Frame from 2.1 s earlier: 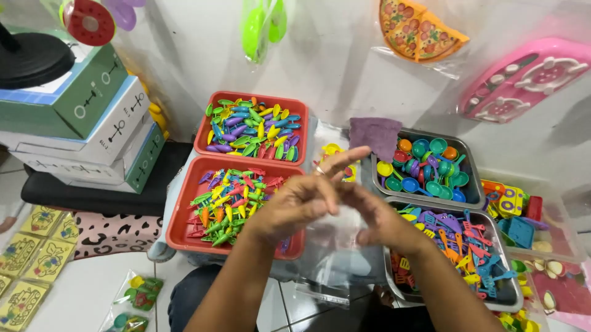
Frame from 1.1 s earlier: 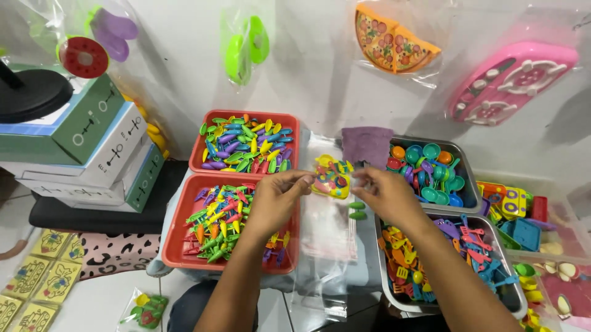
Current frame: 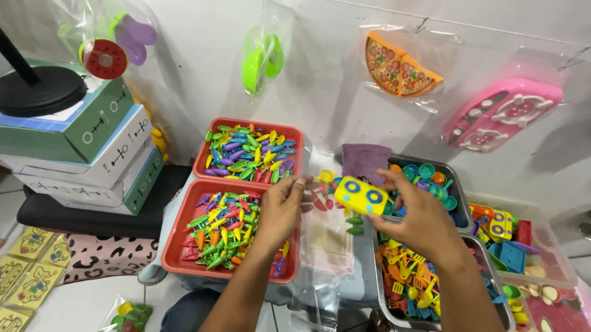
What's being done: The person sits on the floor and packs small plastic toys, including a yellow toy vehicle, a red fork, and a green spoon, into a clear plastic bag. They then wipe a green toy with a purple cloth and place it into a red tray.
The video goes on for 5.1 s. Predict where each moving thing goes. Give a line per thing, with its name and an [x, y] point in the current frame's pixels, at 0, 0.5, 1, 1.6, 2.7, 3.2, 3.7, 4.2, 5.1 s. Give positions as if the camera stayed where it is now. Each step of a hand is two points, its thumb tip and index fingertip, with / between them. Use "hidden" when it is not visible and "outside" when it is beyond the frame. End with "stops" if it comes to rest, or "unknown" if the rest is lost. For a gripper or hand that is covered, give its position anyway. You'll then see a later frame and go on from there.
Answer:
yellow toy stove with blue rings: [361, 196] [371, 196] [386, 203] [409, 214] [438, 229] [440, 195] [439, 196] [402, 210] [394, 217]
clear plastic bag: [319, 254] [320, 266] [322, 269] [316, 259] [356, 289] [344, 268] [347, 260] [352, 265] [355, 261]
left hand: [302, 182]/[312, 180] [325, 189]/[346, 203] [348, 216]/[355, 208] [288, 177]/[295, 165] [375, 289]/[386, 284] [357, 226]/[359, 225] [364, 231]/[361, 228] [372, 243]/[368, 236] [366, 239]/[368, 235]
right hand: [374, 218]/[382, 174] [369, 230]/[392, 182] [394, 217]/[395, 200] [415, 220]/[400, 205] [434, 229]/[421, 222] [445, 211]/[444, 193] [432, 214]/[440, 192] [398, 225]/[401, 202] [393, 227]/[388, 199]

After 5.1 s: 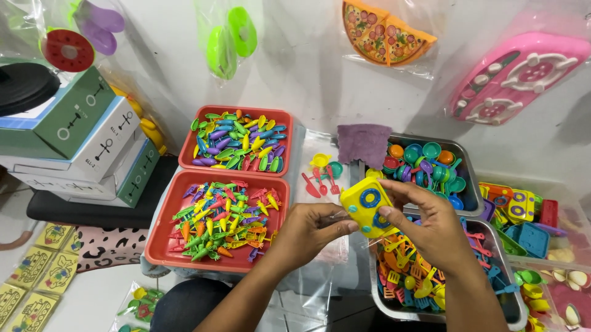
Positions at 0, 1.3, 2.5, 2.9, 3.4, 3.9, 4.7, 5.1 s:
yellow toy stove with blue rings: [370, 207] [367, 220] [368, 218] [369, 217] [372, 217] [374, 221] [367, 227] [366, 225]
clear plastic bag: [342, 254] [342, 252] [364, 231] [374, 213] [373, 218] [374, 219] [371, 217] [378, 211]
left hand: [353, 229]/[356, 225] [354, 228]/[360, 229] [355, 241]/[360, 228] [354, 235]/[360, 224] [353, 234]/[359, 220] [357, 247]/[362, 226] [359, 246]/[363, 233] [359, 248]/[363, 235]
right hand: [384, 215]/[379, 185] [358, 236]/[360, 206] [384, 224]/[383, 208] [397, 208]/[395, 202] [394, 215]/[397, 192] [394, 216]/[400, 210] [390, 225]/[395, 210] [389, 221]/[389, 210]

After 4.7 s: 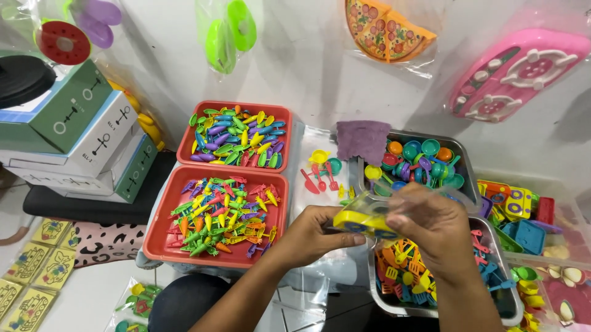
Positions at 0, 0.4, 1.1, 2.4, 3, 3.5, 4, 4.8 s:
yellow toy stove with blue rings: [367, 224] [366, 222] [367, 231] [370, 228] [371, 232] [361, 226] [349, 216] [345, 220]
clear plastic bag: [371, 214] [378, 208] [380, 207] [389, 198] [390, 198] [371, 199] [362, 190] [355, 189]
left hand: [358, 244]/[363, 230] [358, 245]/[362, 232] [362, 245]/[363, 243] [358, 233]/[364, 234] [362, 231]/[372, 234] [359, 240]/[366, 210] [346, 211]/[348, 207] [342, 206]/[345, 204]
right hand: [390, 223]/[396, 208] [389, 218]/[389, 207] [374, 225]/[371, 217] [386, 204]/[379, 201] [386, 208]/[378, 199] [374, 227]/[374, 219] [364, 216]/[364, 208] [367, 215]/[367, 210]

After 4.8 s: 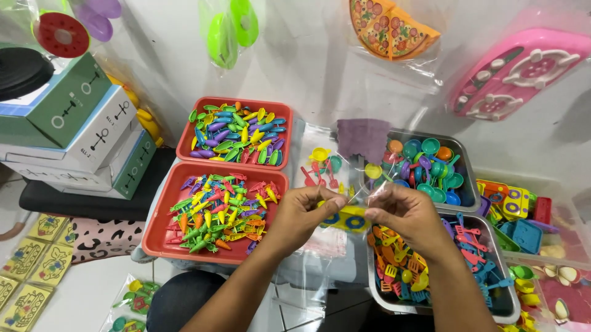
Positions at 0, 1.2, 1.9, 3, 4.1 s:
yellow toy stove with blue rings: [345, 219] [327, 235] [305, 221] hidden hidden
clear plastic bag: [356, 187] [330, 185] [314, 193] [351, 201] [363, 207]
bunch of red toy utensils: [319, 176] hidden hidden [423, 208] [374, 193]
left hand: [343, 204]/[346, 202] [326, 183]/[332, 170] [310, 177]/[319, 168] [340, 203]/[348, 190] [349, 214]/[354, 207]
right hand: [368, 214]/[367, 208] [341, 230]/[338, 227] [337, 173]/[336, 168] [443, 230]/[456, 218] [394, 200]/[413, 191]

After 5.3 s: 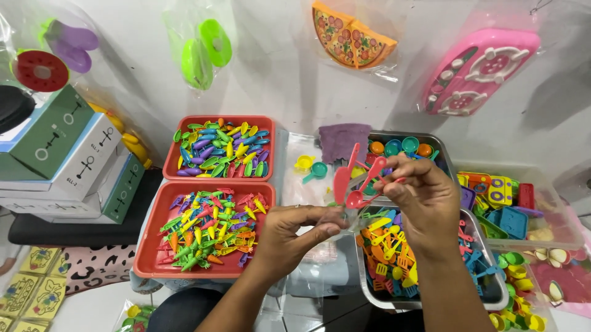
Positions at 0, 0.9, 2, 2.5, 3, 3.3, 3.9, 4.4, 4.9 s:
clear plastic bag: [351, 218] [346, 216] [343, 192] [338, 188] [343, 191] [347, 188] [349, 184] [350, 179] [350, 184]
bunch of red toy utensils: [358, 183] [351, 193] [352, 172] [344, 177] [343, 184] [347, 182] [344, 186] [338, 197] [341, 199]
left hand: [338, 231]/[341, 221] [332, 221]/[338, 208] [332, 182]/[337, 169] [347, 214]/[340, 167] [344, 209]/[343, 195] [341, 217]/[341, 206] [337, 222]/[333, 212] [337, 218]/[339, 204] [332, 227]/[335, 213]
right hand: [386, 190]/[396, 178] [369, 195]/[377, 170] [373, 184]/[375, 173] [362, 187]/[363, 177] [364, 190]/[365, 178] [367, 189]/[372, 173] [364, 186]/[364, 176] [356, 191]/[357, 183] [358, 198]/[357, 178]

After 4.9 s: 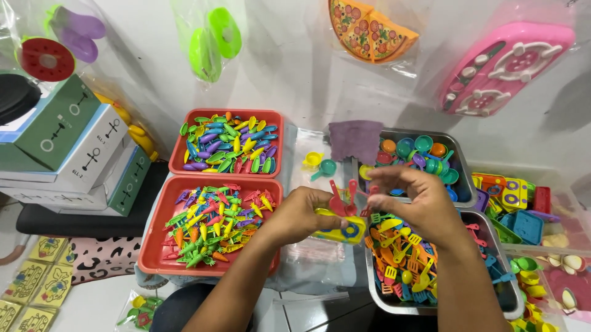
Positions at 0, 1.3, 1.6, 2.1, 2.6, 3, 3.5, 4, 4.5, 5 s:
yellow toy stove with blue rings: [340, 226] [347, 213] [349, 215] [352, 218] [352, 220] [351, 224] [353, 221] stops
clear plastic bag: [360, 184] [386, 148] [387, 145] [400, 148] [402, 149] [398, 151] [397, 148] [411, 153] [403, 147] [402, 146]
bunch of red toy utensils: [350, 200] [361, 178] [357, 184] [361, 192] [361, 195] [358, 196] [362, 195] [355, 191] [354, 194] [358, 198]
left hand: [341, 229]/[343, 214] [349, 227]/[345, 219] [350, 229]/[347, 221] [349, 235]/[347, 223] [349, 238]/[344, 228] [350, 239]/[346, 233] [348, 237]/[351, 223] [349, 230]/[352, 210] [351, 235]/[353, 212] [354, 233]/[358, 212]
right hand: [369, 200]/[368, 178] [348, 194]/[353, 188] [354, 200]/[357, 199] [377, 196]/[376, 176] [370, 195]/[370, 184] [364, 196]/[367, 187] [389, 179]/[383, 167] [380, 195]/[380, 189] [371, 195]/[368, 182] [373, 192]/[371, 185]

